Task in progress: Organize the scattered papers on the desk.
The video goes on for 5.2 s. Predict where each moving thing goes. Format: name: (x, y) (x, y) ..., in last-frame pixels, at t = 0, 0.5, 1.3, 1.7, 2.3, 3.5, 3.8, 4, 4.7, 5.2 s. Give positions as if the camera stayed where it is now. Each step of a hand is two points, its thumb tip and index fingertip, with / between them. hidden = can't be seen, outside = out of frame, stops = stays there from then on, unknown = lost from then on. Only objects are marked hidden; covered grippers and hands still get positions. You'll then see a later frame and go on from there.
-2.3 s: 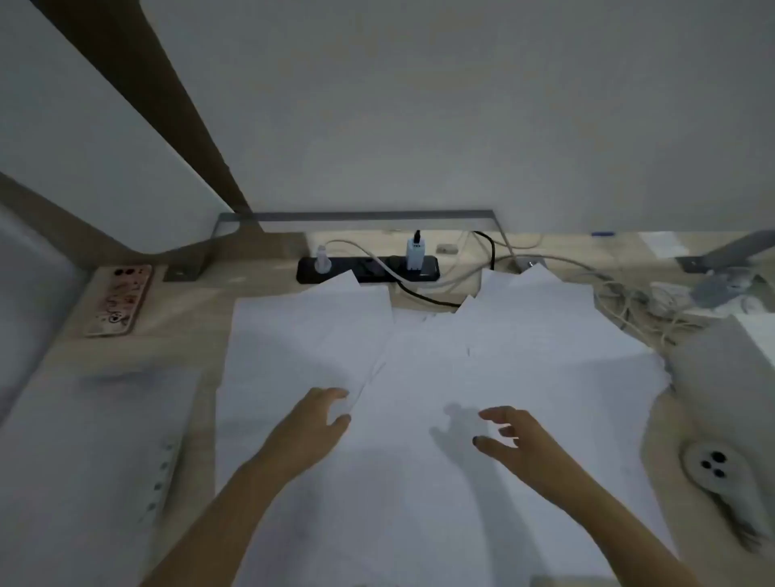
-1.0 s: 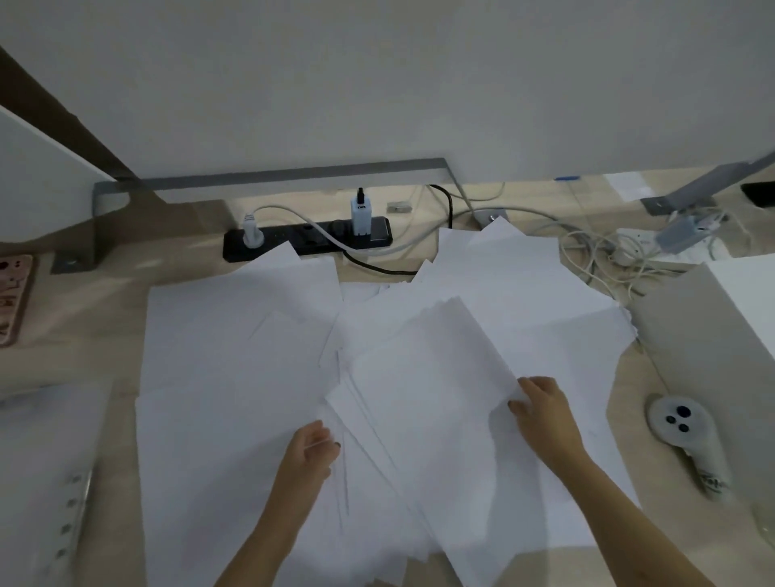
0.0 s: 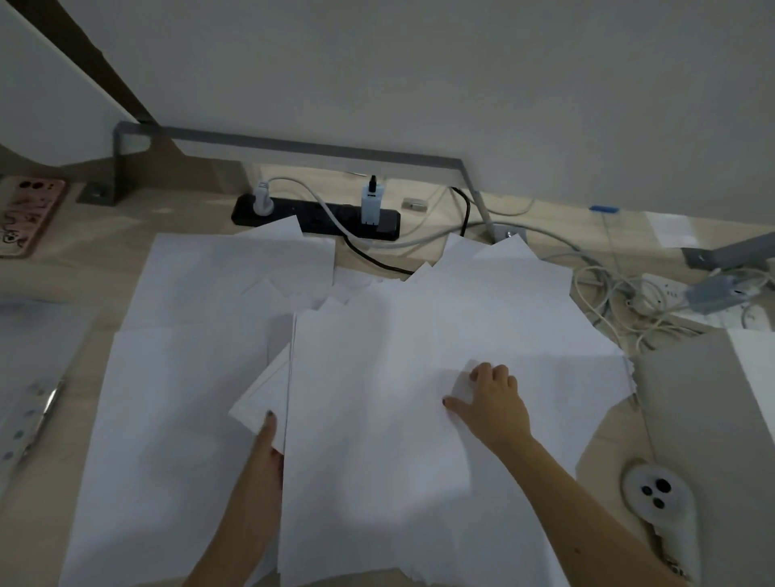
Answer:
stack of white paper sheets: (381, 442) (448, 463) (459, 460) (273, 437) (178, 463) (150, 403) (185, 383) (210, 397) (333, 443) (549, 560)
left hand: (285, 413)/(313, 414) (397, 432)/(392, 411) (395, 434)/(390, 412) (205, 418)/(205, 404) (99, 447)/(96, 439) (45, 411)/(61, 358) (61, 414)/(85, 358) (81, 431)/(128, 351) (263, 426)/(264, 419) (481, 506)/(472, 526)
right hand: (444, 394)/(475, 372) (513, 489)/(518, 480) (517, 462)/(511, 457) (336, 431)/(328, 426) (236, 440)/(240, 436) (220, 404)/(261, 368) (279, 407)/(272, 372) (282, 429)/(277, 392) (415, 462)/(409, 459) (628, 569)/(627, 544)

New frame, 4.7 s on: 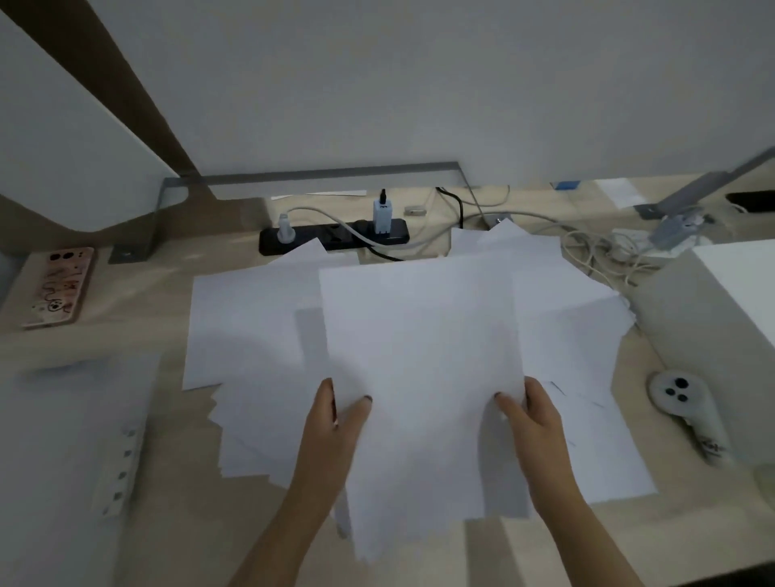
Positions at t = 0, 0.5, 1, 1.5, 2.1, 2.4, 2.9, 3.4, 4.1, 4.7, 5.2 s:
stack of white paper sheets: (426, 397) (614, 463) (616, 434) stops
stack of white paper sheets: (279, 405) (279, 405) (279, 405) (279, 405) (356, 422) (350, 434) (343, 441) (359, 463) (345, 360) (345, 354) (335, 349)
left hand: (367, 395)/(369, 387) (551, 430)/(547, 451) (518, 429)/(515, 408) (298, 402)/(258, 381) (240, 422)/(212, 426) (223, 424)/(229, 422) (212, 428)/(215, 417) (263, 410)/(255, 397) (177, 386)/(165, 354) (220, 399)/(221, 368) (230, 394)/(230, 361)
right hand: (498, 394)/(493, 392) (677, 451)/(669, 435) (641, 435)/(638, 403) (482, 379)/(494, 360) (398, 385)/(401, 371) (391, 421)/(386, 412) (434, 380)/(418, 378) (370, 415)/(373, 399) (371, 400)/(350, 370) (372, 367)/(359, 344) (376, 353)/(366, 329)

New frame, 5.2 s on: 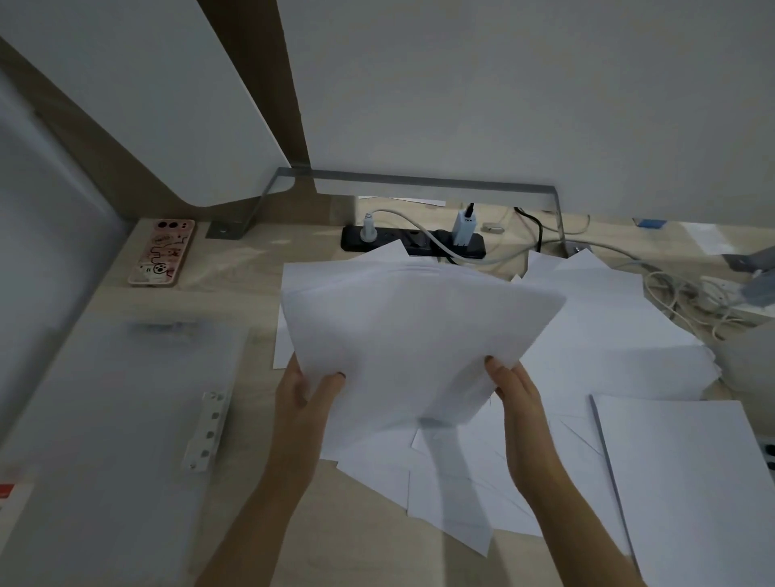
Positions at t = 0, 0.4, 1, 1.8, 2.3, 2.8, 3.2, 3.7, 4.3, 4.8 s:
stack of white paper sheets: (409, 351) (418, 353) (520, 416) (711, 512) (703, 517) (681, 482) stops
stack of white paper sheets: (327, 272) (327, 272) (327, 272) (327, 272) (327, 272) (327, 272) (327, 272) (368, 284) (391, 343) (400, 352)
left hand: (350, 378)/(347, 347) (359, 399)/(348, 377) (455, 407)/(463, 408) (628, 479)/(632, 484) (618, 483)/(616, 472) (539, 430)/(540, 408) (316, 352)/(287, 335) (286, 317)/(293, 312) (324, 380)/(294, 365) (338, 386)/(333, 400)
right hand: (484, 363)/(478, 338) (483, 388)/(474, 361) (594, 413)/(601, 433) outside outside (645, 440)/(639, 414) (450, 347)/(449, 330) (430, 331)/(427, 337) (453, 425)/(443, 420) (407, 461)/(397, 484)

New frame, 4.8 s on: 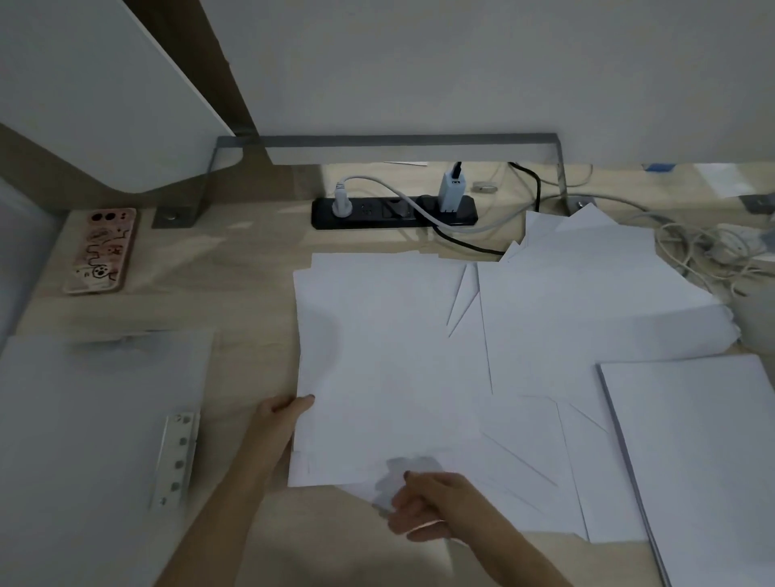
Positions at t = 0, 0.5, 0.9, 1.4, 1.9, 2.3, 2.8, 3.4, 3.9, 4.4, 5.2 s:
stack of white paper sheets: (381, 369) (399, 384) (333, 329) (235, 362) (281, 426) (320, 428) (341, 459) (341, 448) (343, 425) (378, 398) (342, 437)
left hand: (320, 394)/(316, 409) (389, 441)/(381, 420) (290, 421)/(277, 408) (214, 459)/(205, 442) (285, 479)/(258, 442) (276, 477)/(254, 442) (275, 548)/(283, 519) (276, 499)/(277, 473) (279, 452)/(287, 434) (256, 446)/(246, 412) (262, 449)/(250, 408)
right hand: (403, 475)/(394, 505) (473, 432)/(474, 395) (479, 429)/(484, 395) (466, 494)/(459, 422) (394, 494)/(355, 437) (334, 564)/(336, 458) (444, 421)/(428, 419) (437, 375)/(435, 387) (506, 306)/(491, 311) (453, 241)/(445, 231) (392, 377)/(414, 358)

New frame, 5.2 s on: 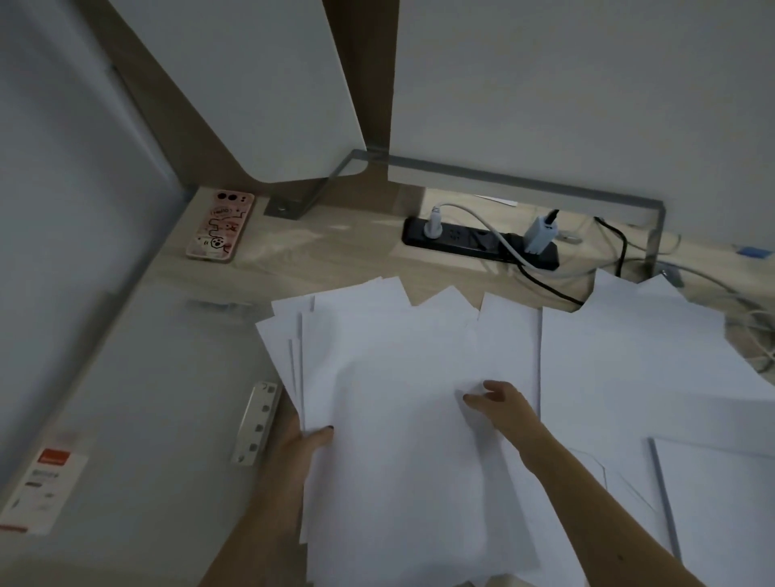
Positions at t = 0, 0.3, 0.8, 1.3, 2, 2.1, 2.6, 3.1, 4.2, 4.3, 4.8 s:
stack of white paper sheets: (400, 442) (393, 415) (456, 350) (515, 381) (509, 372) (507, 365) (523, 379) (561, 426) outside outside outside
left hand: (340, 431)/(328, 392) (335, 422)/(325, 389) (371, 386)/(369, 374) (424, 366)/(425, 343) (425, 380)/(429, 344) (436, 383)/(441, 350) (437, 423)/(443, 389) (488, 436)/(484, 403) (711, 556)/(692, 511) (710, 556)/(683, 506) (700, 550)/(683, 531)
right hand: (460, 396)/(479, 384) (470, 398)/(463, 387) (553, 392)/(537, 350) (596, 391)/(579, 342) (576, 391)/(572, 358) (559, 399)/(555, 370) (584, 443)/(579, 415) (637, 484)/(620, 457) outside outside outside

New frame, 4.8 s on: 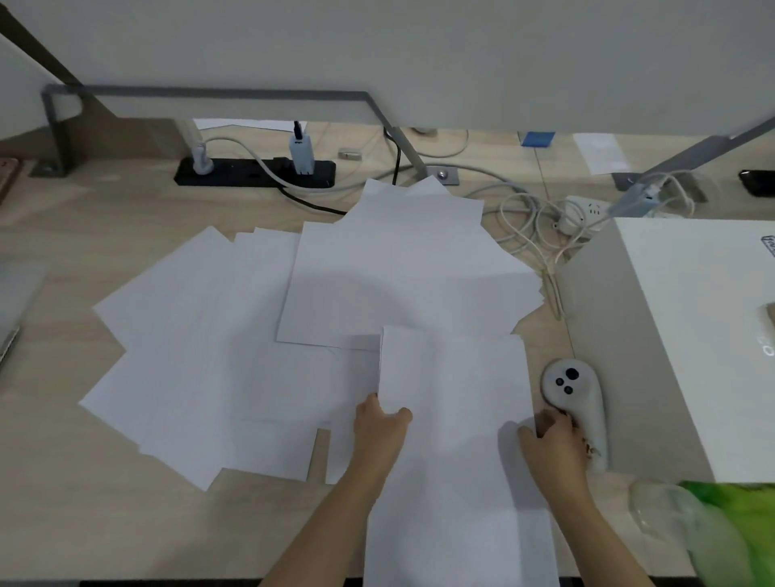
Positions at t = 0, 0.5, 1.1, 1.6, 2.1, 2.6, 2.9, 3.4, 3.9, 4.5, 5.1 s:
stack of white paper sheets: (458, 454) (405, 415) (299, 332) (94, 374) outside outside (19, 403) (39, 375) stops
loose white paper sheets: (218, 357) (218, 357) (218, 357) (218, 357) (268, 343) (281, 340) (291, 330) (304, 288) (268, 339) (267, 338) (215, 330)
fanned white paper sheets: (406, 269) (406, 269) (406, 269) (406, 269) (406, 269) (406, 269) (406, 269) (406, 269) (406, 269) (397, 257) (318, 317)
left hand: (404, 410)/(401, 398) (343, 377)/(340, 366) (218, 355)/(215, 317) (41, 357)/(50, 341) outside outside outside (140, 364)/(131, 313) (199, 362)/(197, 349) (201, 374)/(196, 358) (160, 365)/(160, 346)
right hand: (522, 432)/(529, 429) (472, 404)/(463, 390) (358, 379)/(342, 361) (161, 391)/(162, 373) (100, 423)/(144, 360) (170, 474)/(180, 391) (231, 423)/(225, 365) (239, 358)/(225, 354) (324, 337)/(318, 341) (368, 306)/(357, 309) (328, 391)/(316, 387)

